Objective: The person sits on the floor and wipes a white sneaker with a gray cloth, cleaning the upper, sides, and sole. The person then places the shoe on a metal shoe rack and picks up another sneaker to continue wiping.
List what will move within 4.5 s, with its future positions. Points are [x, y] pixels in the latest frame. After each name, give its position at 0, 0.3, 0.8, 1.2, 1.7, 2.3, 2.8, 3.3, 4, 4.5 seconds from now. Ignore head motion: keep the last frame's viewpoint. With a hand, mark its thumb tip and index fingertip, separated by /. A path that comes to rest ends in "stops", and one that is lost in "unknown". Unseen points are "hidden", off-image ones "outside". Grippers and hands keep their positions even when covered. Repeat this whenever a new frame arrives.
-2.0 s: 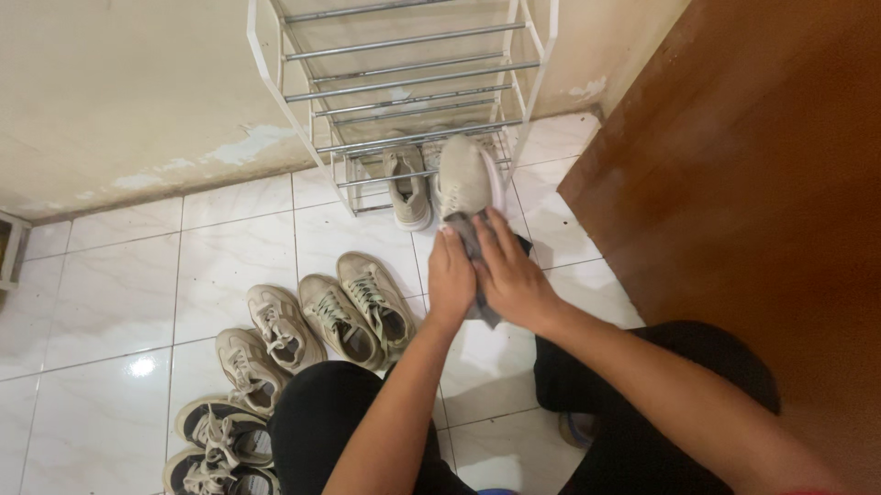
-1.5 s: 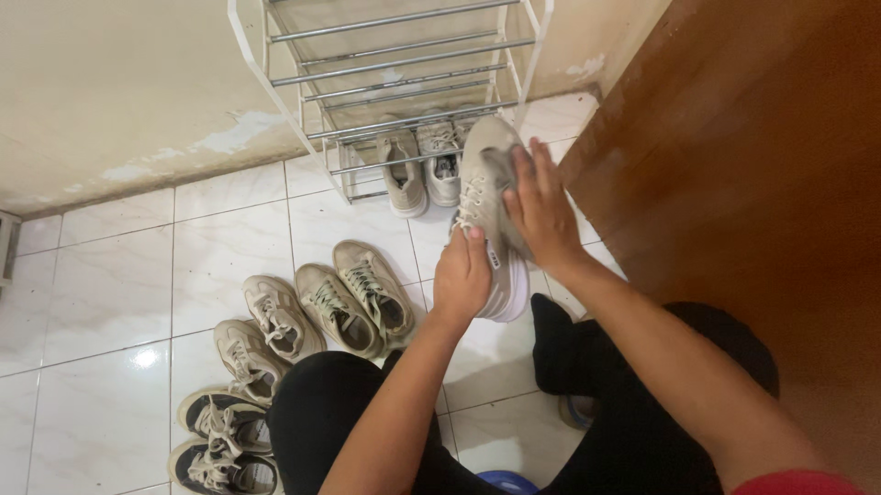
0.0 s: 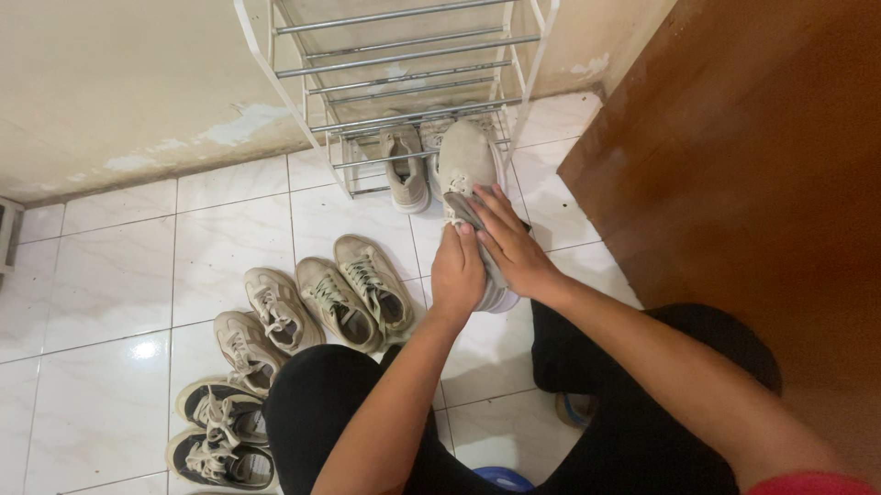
off-white knit sneaker: [475, 216] [498, 222] [462, 213] [501, 231] [444, 208] [507, 237] [443, 204] [488, 211] [442, 195] [513, 221]
gray cloth: [471, 223] [522, 162] [467, 240] [524, 167] [463, 248] [521, 171] [468, 246] [509, 214] [455, 227] [521, 135]
left hand: [467, 227]/[471, 237] [499, 245]/[491, 248] [453, 226]/[455, 234] [500, 247]/[492, 256] [441, 221]/[451, 226] [490, 244]/[497, 247] [431, 212]/[448, 207] [472, 222]/[485, 229] [424, 215]/[451, 210] [488, 237]/[499, 249]
right hand: [481, 233]/[472, 198] [524, 167]/[545, 125] [473, 249]/[470, 209] [528, 167]/[538, 135] [470, 260]/[469, 219] [523, 175]/[530, 142] [480, 254]/[472, 222] [518, 193]/[515, 180] [469, 258]/[457, 217] [525, 170]/[522, 130]

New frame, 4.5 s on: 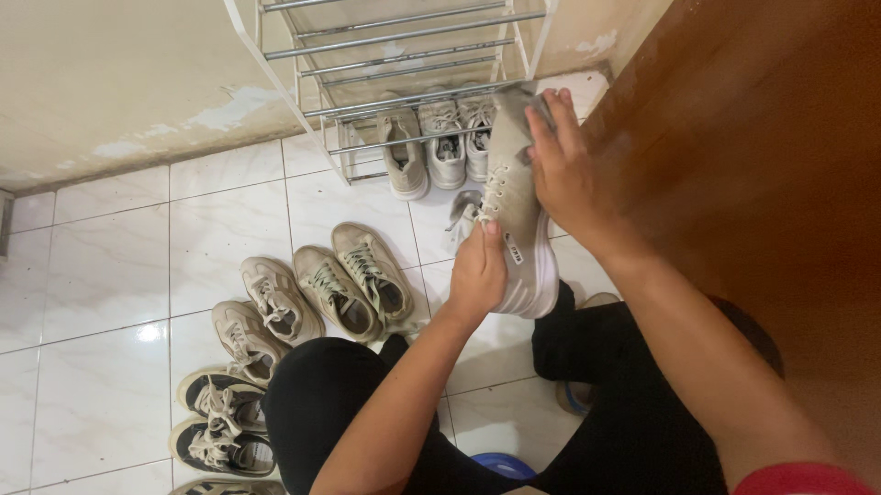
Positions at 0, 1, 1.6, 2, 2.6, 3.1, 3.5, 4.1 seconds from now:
off-white knit sneaker: [516, 206] [513, 208] [493, 204] [498, 212] [495, 207] [453, 186] [494, 204] [449, 185]
gray cloth: [526, 117] [530, 119] [485, 161] [507, 153] [508, 145] [458, 214] [502, 149] [457, 212]
left hand: [491, 224]/[501, 235] [494, 226]/[497, 235] [478, 216]/[479, 225] [500, 233]/[493, 241] [498, 229]/[489, 234] [442, 204]/[457, 217] [485, 222]/[489, 232] [437, 202]/[457, 212]
right hand: [529, 154]/[527, 112] [537, 153]/[535, 119] [501, 194]/[490, 161] [518, 188]/[509, 155] [519, 169]/[509, 134] [477, 246]/[463, 209] [507, 176]/[508, 127] [476, 245]/[469, 202]

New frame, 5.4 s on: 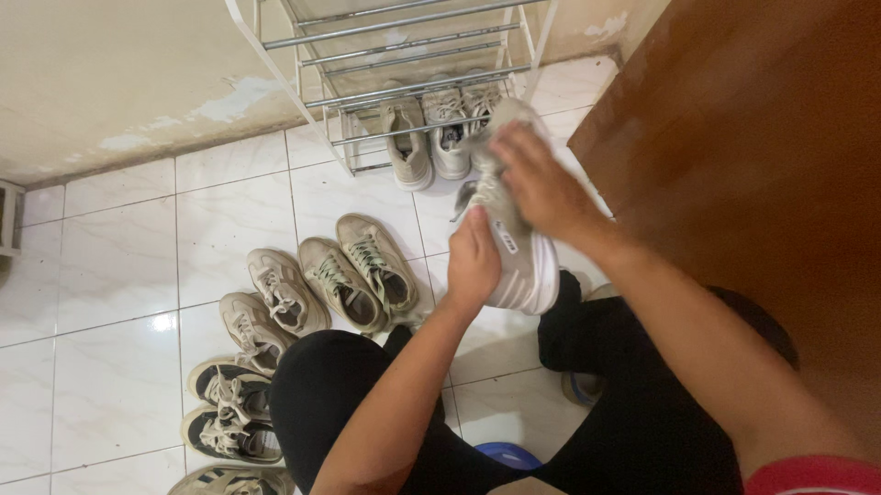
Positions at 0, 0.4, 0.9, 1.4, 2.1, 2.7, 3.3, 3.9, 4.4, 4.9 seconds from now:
off-white knit sneaker: [509, 209] [496, 200] [495, 200] [483, 192] [506, 207] [486, 196] [485, 191] [507, 193] [496, 197] [500, 196]
gray cloth: [493, 148] [476, 177] [481, 152] [464, 189] [514, 132] [481, 160] [474, 182] [533, 113] [497, 155] [507, 150]
left hand: [476, 208]/[496, 223] [459, 198]/[479, 209] [458, 196]/[479, 204] [443, 189]/[467, 194] [477, 199]/[487, 217] [451, 191]/[471, 199] [478, 202]/[477, 205] [515, 228]/[499, 231] [495, 220]/[484, 222] [495, 212]/[486, 218]
right hand: [505, 174]/[495, 139] [493, 202]/[484, 169] [502, 184]/[486, 152] [483, 221]/[473, 186] [519, 165]/[513, 133] [499, 192]/[493, 146] [495, 219]/[483, 185] [537, 147]/[536, 111] [508, 181]/[500, 149] [512, 178]/[517, 140]

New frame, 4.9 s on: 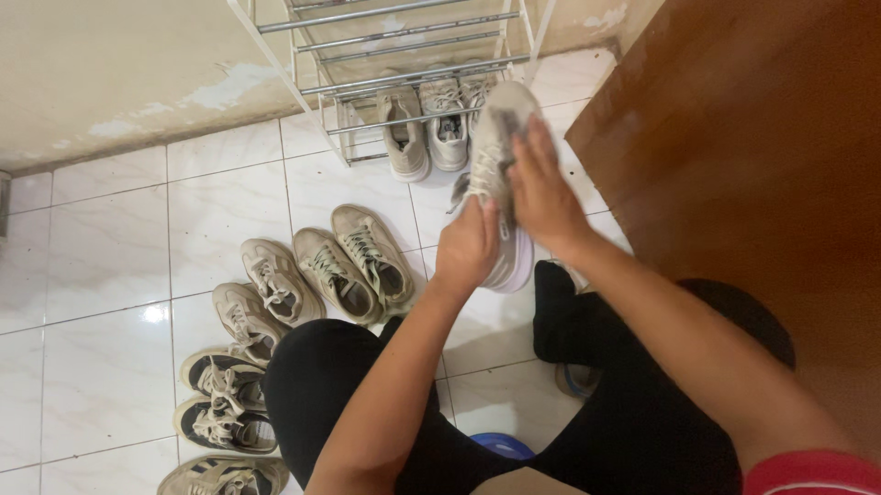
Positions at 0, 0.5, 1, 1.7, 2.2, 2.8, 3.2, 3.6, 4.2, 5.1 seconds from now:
off-white knit sneaker: [500, 187] [487, 180] [466, 168] [476, 181] [480, 184] [430, 171] [493, 185] [444, 172] [493, 183] [489, 189]
gray cloth: [508, 140] [482, 149] [476, 175] [481, 169] [481, 154] [455, 203] [513, 131] [462, 195] [512, 136] [493, 145]
left hand: [494, 204]/[485, 210] [460, 186]/[481, 180] [453, 183]/[469, 175] [466, 181]/[480, 182] [478, 185]/[487, 195] [421, 171]/[443, 172] [486, 193]/[492, 210] [436, 175]/[453, 180] [486, 194]/[491, 212] [480, 194]/[492, 206]
right hand: [512, 169]/[518, 130] [486, 186]/[484, 141] [485, 210]/[484, 169] [490, 195]/[488, 162] [494, 173]/[492, 142] [470, 236]/[460, 197] [510, 149]/[513, 119] [479, 229]/[470, 187] [511, 157]/[518, 120] [498, 171]/[500, 126]

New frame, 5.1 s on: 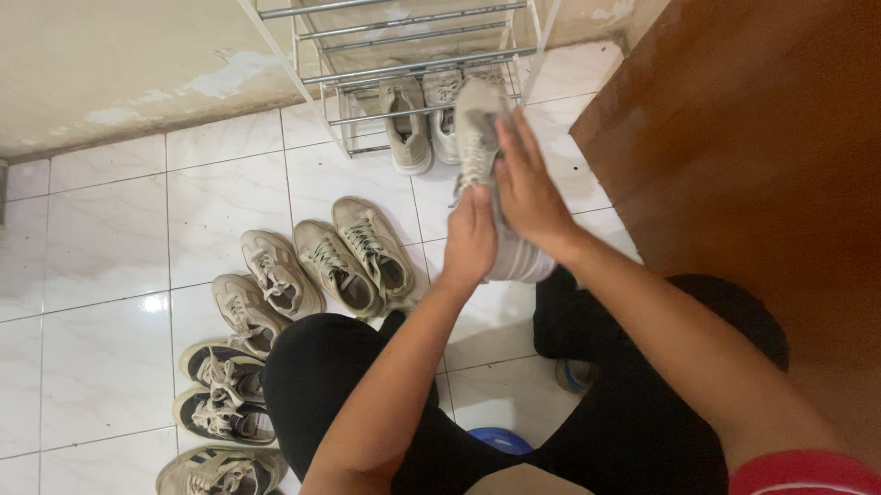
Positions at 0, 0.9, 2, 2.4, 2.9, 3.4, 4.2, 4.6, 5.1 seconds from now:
off-white knit sneaker: [490, 182] [469, 173] [485, 177] [445, 161] [479, 173] [441, 161] [445, 160] [483, 169] [459, 152]
gray cloth: [494, 138] [476, 155] [484, 145] [473, 190] [480, 142] [465, 191] [471, 193] [486, 140] [484, 190]
left hand: [482, 187]/[493, 199] [466, 184]/[480, 187] [474, 188]/[488, 187] [443, 174]/[462, 179] [469, 182]/[485, 185] [437, 167]/[453, 170] [439, 170]/[461, 171] [466, 176]/[483, 175] [451, 169]/[465, 181]
right hand: [499, 164]/[501, 119] [489, 183]/[487, 141] [496, 168]/[494, 134] [482, 217]/[486, 169] [494, 169]/[492, 126] [488, 220]/[474, 177] [486, 213]/[474, 170] [497, 179]/[491, 127] [499, 215]/[493, 164]

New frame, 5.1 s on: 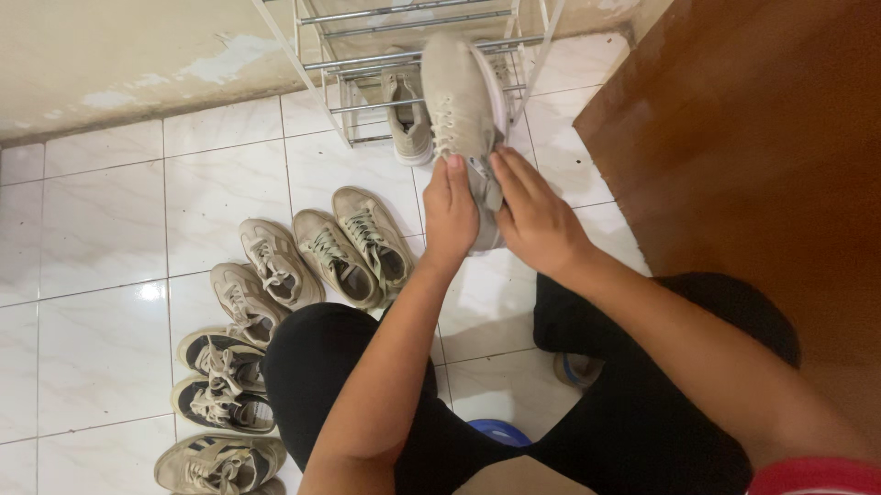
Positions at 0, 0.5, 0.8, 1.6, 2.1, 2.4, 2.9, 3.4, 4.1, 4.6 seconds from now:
off-white knit sneaker: [464, 142] [489, 154] [461, 141] [492, 166] [491, 168] [503, 173] [492, 173] [458, 157] [464, 156] [506, 169]
gray cloth: [489, 182] [515, 140] [489, 181] [512, 142] [492, 141] [511, 131] [484, 151] [473, 176] [482, 177] [521, 115]
left hand: [456, 159]/[469, 172] [473, 165]/[487, 179] [449, 158]/[467, 165] [482, 169]/[494, 180] [479, 170]/[492, 175] [493, 176]/[502, 192] [482, 174]/[497, 187] [448, 157]/[472, 161] [466, 161]/[477, 167] [509, 181]/[509, 192]
right hand: [503, 207]/[498, 155] [514, 157]/[516, 104] [506, 199]/[500, 152] [510, 170]/[514, 128] [501, 169]/[497, 127] [512, 161]/[511, 126] [495, 179]/[486, 142] [486, 215]/[483, 164] [501, 210]/[490, 165] [526, 150]/[523, 111]

